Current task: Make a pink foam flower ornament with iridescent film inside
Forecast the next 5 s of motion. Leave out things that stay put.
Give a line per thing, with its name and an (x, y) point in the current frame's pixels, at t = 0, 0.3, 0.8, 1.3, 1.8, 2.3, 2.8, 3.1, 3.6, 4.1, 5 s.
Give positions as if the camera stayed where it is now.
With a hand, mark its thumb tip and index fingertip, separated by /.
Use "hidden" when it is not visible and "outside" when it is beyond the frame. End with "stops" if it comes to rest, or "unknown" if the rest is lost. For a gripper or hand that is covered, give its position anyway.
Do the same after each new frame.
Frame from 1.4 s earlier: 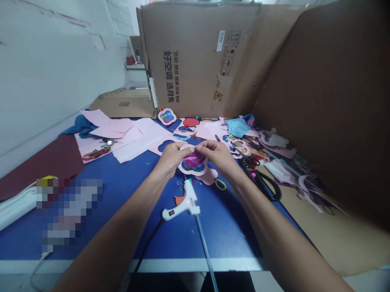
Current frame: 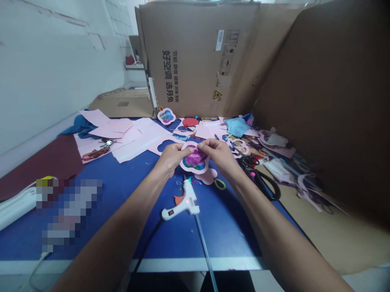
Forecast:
pink foam flower with iridescent film: (194, 159) (194, 159) (195, 159) (195, 159) (195, 159) (195, 157) (200, 154) (200, 153) (199, 152) (195, 161) (192, 156)
pink foam flower outline ring: (194, 158) (194, 158) (195, 158) (195, 158) (195, 159) (195, 157) (200, 154) (200, 153) (199, 152) (195, 160) (192, 156)
left hand: (197, 149)/(194, 152) (197, 149)/(194, 151) (198, 150)/(195, 152) (197, 150)/(195, 151) (197, 149)/(195, 151) (192, 138)/(192, 150) (200, 155)/(195, 154) (200, 158)/(196, 155) (199, 156)/(196, 154) (197, 149)/(194, 148) (194, 143)/(190, 146)
right hand: (197, 145)/(199, 150) (196, 145)/(199, 150) (197, 145)/(199, 150) (196, 145)/(198, 150) (196, 145)/(199, 150) (197, 144)/(200, 150) (203, 141)/(204, 147) (204, 141)/(205, 146) (205, 140)/(205, 146) (196, 146)/(199, 151) (198, 139)/(199, 150)

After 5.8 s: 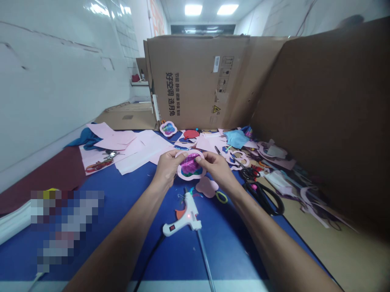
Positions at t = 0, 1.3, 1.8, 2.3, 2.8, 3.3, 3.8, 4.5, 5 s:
pink foam flower with iridescent film: (191, 165) (193, 167) (194, 165) (194, 165) (185, 156) (188, 158) (195, 163) stops
pink foam flower outline ring: (191, 165) (193, 167) (196, 169) (196, 172) (203, 169) (213, 177) stops
left hand: (191, 153)/(188, 156) (190, 151)/(186, 158) (196, 157)/(192, 157) (193, 156)/(185, 159) (181, 148)/(174, 154) (184, 149)/(177, 156) (192, 152)/(188, 159) (192, 158)/(190, 161) (195, 159)/(190, 163)
right hand: (195, 157)/(198, 163) (194, 162)/(196, 164) (197, 161)/(198, 163) (198, 162)/(198, 163) (204, 162)/(202, 160) (211, 158)/(211, 153) (198, 159)/(205, 165) stops

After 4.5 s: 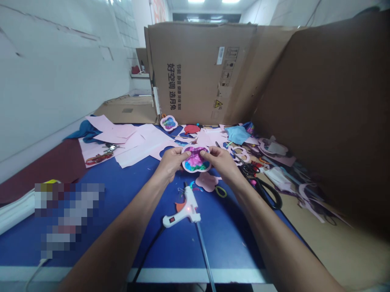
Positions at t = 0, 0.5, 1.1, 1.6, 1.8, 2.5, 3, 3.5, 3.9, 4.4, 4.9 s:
right hand: (198, 151)/(205, 158) (200, 151)/(205, 158) (206, 147)/(206, 151) (203, 155)/(204, 150) (202, 157)/(205, 154) (205, 153)/(207, 157) (206, 148)/(209, 153) (201, 152)/(206, 156) stops

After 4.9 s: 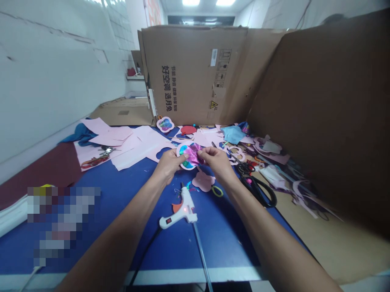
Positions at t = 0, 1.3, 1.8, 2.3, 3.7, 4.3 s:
pink foam flower with iridescent film: (190, 155) (192, 158) (193, 159) (193, 158) (182, 147) (181, 146)
left hand: (194, 155)/(190, 156) (193, 155)/(191, 156) (194, 155)/(191, 156) (191, 154)/(189, 156) (178, 144)/(173, 148) (178, 145)/(174, 149)
right hand: (196, 151)/(201, 157) (196, 150)/(201, 156) (197, 149)/(202, 156) (199, 147)/(201, 152) (219, 162)/(219, 159) (202, 173)/(209, 176)

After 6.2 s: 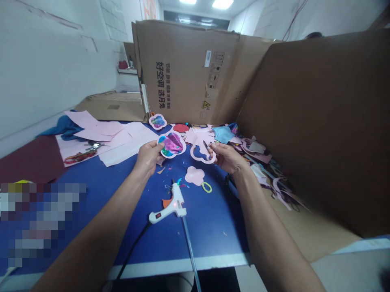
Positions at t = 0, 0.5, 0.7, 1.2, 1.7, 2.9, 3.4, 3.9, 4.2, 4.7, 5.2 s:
pink foam flower with iridescent film: (172, 144) (171, 144) (172, 144) (171, 144) (173, 144) (177, 149) (176, 149) (177, 150) (181, 155) (189, 158) (188, 163)
pink foam flower outline ring: (204, 150) (202, 160) (203, 158) (205, 156) (205, 155) (204, 152) (205, 152) (205, 153) (201, 152) (193, 154) (190, 153)
left hand: (168, 142)/(164, 145) (169, 142)/(165, 146) (170, 141)/(165, 145) (168, 142)/(164, 146) (167, 144)/(165, 145) (171, 148)/(168, 148) (170, 148)/(168, 148) (171, 149)/(169, 149) (177, 152)/(174, 153) (185, 153)/(182, 156) (184, 158)/(178, 158)
right hand: (209, 146)/(211, 148) (205, 154)/(208, 157) (204, 152)/(209, 155) (207, 149)/(210, 151) (208, 147)/(210, 149) (211, 143)/(210, 143) (212, 143)/(212, 142) (212, 143)/(211, 143) (208, 141)/(209, 142) (200, 140)/(200, 141) (199, 143)/(199, 147)

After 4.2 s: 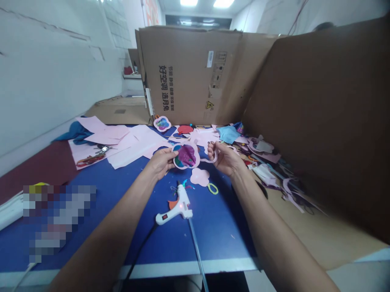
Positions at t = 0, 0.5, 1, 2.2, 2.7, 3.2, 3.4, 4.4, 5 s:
pink foam flower with iridescent film: (186, 156) (194, 159) (193, 164) (177, 148) (176, 147) (176, 147) (176, 147) (177, 148) (184, 148)
pink foam flower outline ring: (205, 152) (198, 155) (195, 154) (203, 162) (203, 162) (201, 162) (199, 164) (197, 157) (187, 151)
left hand: (182, 153)/(178, 154) (189, 155)/(187, 157) (188, 159)/(183, 159) (170, 149)/(168, 147) (168, 148)/(166, 147) (170, 149)/(166, 146) (169, 148)/(166, 146) (171, 150)/(168, 147) (178, 151)/(173, 150)
right hand: (213, 141)/(214, 142) (205, 140)/(204, 142) (203, 144)/(204, 148) (208, 147)/(206, 151) (214, 161)/(214, 163) (210, 164)/(216, 165) (210, 166)/(212, 166) (208, 155)/(206, 156) (197, 149)/(197, 150)

